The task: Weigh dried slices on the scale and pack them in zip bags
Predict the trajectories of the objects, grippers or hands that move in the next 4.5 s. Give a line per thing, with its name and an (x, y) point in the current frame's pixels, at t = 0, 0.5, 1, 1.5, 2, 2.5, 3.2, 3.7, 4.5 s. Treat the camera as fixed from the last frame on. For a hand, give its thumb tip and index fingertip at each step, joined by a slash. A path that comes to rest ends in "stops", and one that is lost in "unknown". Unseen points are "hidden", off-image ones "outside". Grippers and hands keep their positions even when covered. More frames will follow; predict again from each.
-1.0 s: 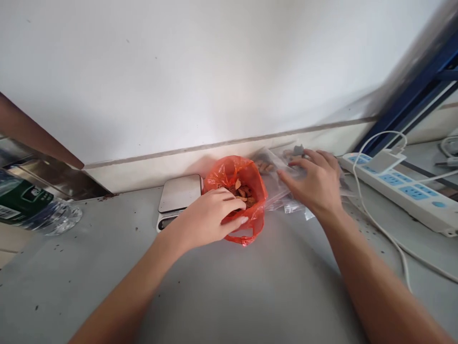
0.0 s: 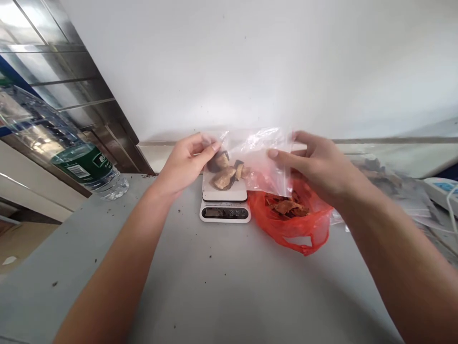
clear zip bag: (247, 162) (249, 187) (255, 185) (250, 191) (246, 194) (249, 195) (250, 196) (246, 182) (263, 156)
left hand: (225, 143)/(219, 156) (256, 176)/(244, 181) (262, 192)/(253, 205) (253, 191)/(252, 209) (244, 192)/(250, 212) (249, 191)/(251, 213) (255, 193)/(252, 214) (234, 181)/(234, 194) (235, 150)/(233, 138)
right hand: (256, 152)/(274, 154) (257, 197)/(280, 191) (249, 192)/(276, 192) (244, 192)/(256, 195) (247, 194)/(251, 197) (250, 195)/(254, 199) (253, 195)/(255, 200) (265, 182)/(295, 181) (270, 182)/(262, 129)

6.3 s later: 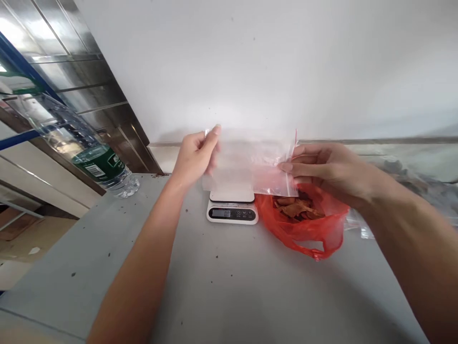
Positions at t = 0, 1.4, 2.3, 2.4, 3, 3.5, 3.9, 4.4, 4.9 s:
clear zip bag: (250, 164) (197, 201) stops
clear zip bag: (408, 182) (408, 182) (447, 147) (422, 146) (285, 181) (270, 205) (263, 206) (257, 208) (271, 192)
left hand: (224, 127)/(216, 157) (231, 177)/(231, 171) (305, 169)/(293, 187) (297, 148)/(292, 172) (256, 155)/(244, 154) (282, 208)/(263, 207) (261, 200)/(259, 213) (258, 200)/(259, 209) (266, 166)/(270, 175)
right hand: (268, 173)/(292, 171) (312, 164)/(307, 166) (418, 142)/(411, 123) (387, 147)/(375, 123) (297, 189)/(316, 195) (268, 200)/(291, 200) (262, 202)/(278, 202) (262, 204)/(279, 206) (269, 182)/(265, 180)

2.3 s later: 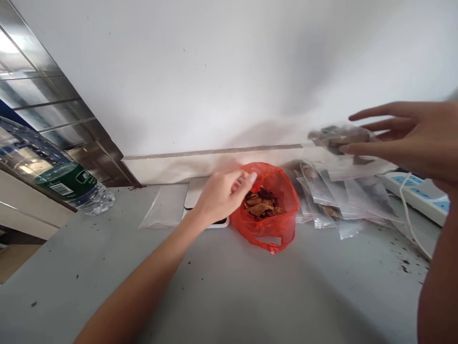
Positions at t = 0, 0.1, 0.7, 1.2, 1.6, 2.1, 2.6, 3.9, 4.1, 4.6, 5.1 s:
clear zip bag: (347, 150) (318, 153) (225, 187) (217, 208) (210, 210) (208, 212) (224, 197) (248, 150) (241, 149) (185, 182) (154, 205)
left hand: (256, 174)/(253, 190) (246, 157)/(250, 177) (218, 164)/(209, 164) (237, 210)/(225, 211) (222, 205)/(219, 217) (219, 205)/(220, 213) (222, 174)/(227, 181) (224, 140)/(228, 137) (210, 138)/(215, 135) (170, 156)/(167, 170) (152, 198)/(144, 202)
right hand: (336, 146)/(334, 131) (309, 153)/(304, 133) (244, 193)/(262, 196) (221, 205)/(244, 202) (211, 207)/(233, 206) (214, 209)/(235, 209) (228, 188)/(227, 186) (270, 183)/(273, 172) (264, 178)/(265, 179) (201, 174)/(213, 167) (152, 225)/(156, 227)

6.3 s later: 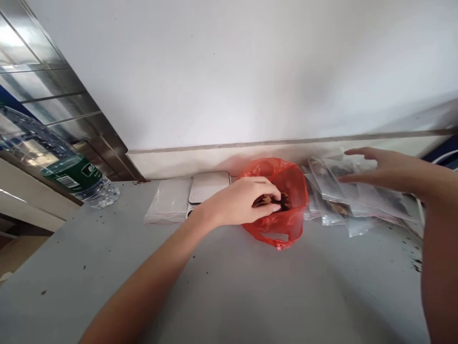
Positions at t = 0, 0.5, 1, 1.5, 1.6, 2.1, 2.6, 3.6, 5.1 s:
clear zip bag: (347, 180) (363, 178) (293, 179) (239, 178) (235, 182) (236, 192) (234, 192) (254, 152) (266, 156)
left hand: (276, 207)/(278, 208) (268, 185)/(265, 179) (267, 165)/(258, 157) (225, 157)/(214, 154) (221, 163)/(211, 150) (247, 189)/(247, 200) (243, 189)/(239, 201) (223, 146)/(220, 139) (243, 138)/(244, 145)
right hand: (334, 172)/(334, 159) (360, 165)/(363, 159) (281, 161)/(302, 150) (263, 191)/(271, 198) (258, 196)/(270, 201) (235, 190)/(253, 190) (233, 189)/(247, 190) (244, 174)/(247, 130) (274, 180)/(302, 184)

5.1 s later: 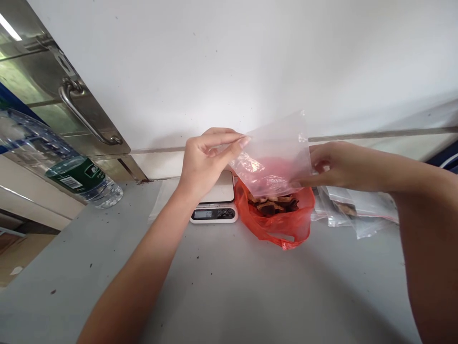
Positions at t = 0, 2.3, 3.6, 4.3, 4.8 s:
clear zip bag: (273, 156) (174, 212) stops
clear zip bag: hidden (348, 188) (252, 173) (229, 195) (226, 198)
left hand: (249, 138)/(250, 144) (238, 175)/(239, 181) (240, 155)/(225, 157) (245, 197)/(232, 203) (228, 191)/(231, 204)
right hand: (280, 180)/(309, 184) (323, 166)/(330, 164) (261, 155)/(270, 172) (231, 194)/(251, 192) (223, 195)/(238, 196)

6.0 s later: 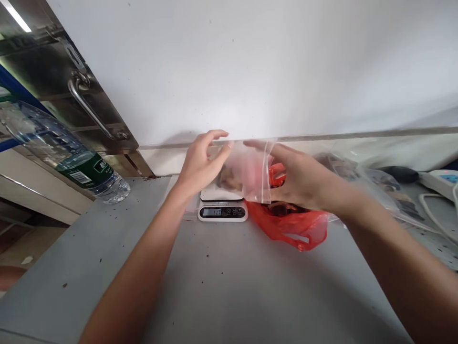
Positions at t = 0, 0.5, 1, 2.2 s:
clear zip bag: (245, 170) (261, 156) (290, 153) (233, 170)
left hand: (234, 145)/(232, 141) (249, 139)/(239, 146) (280, 134)/(283, 137) (204, 154)/(193, 172)

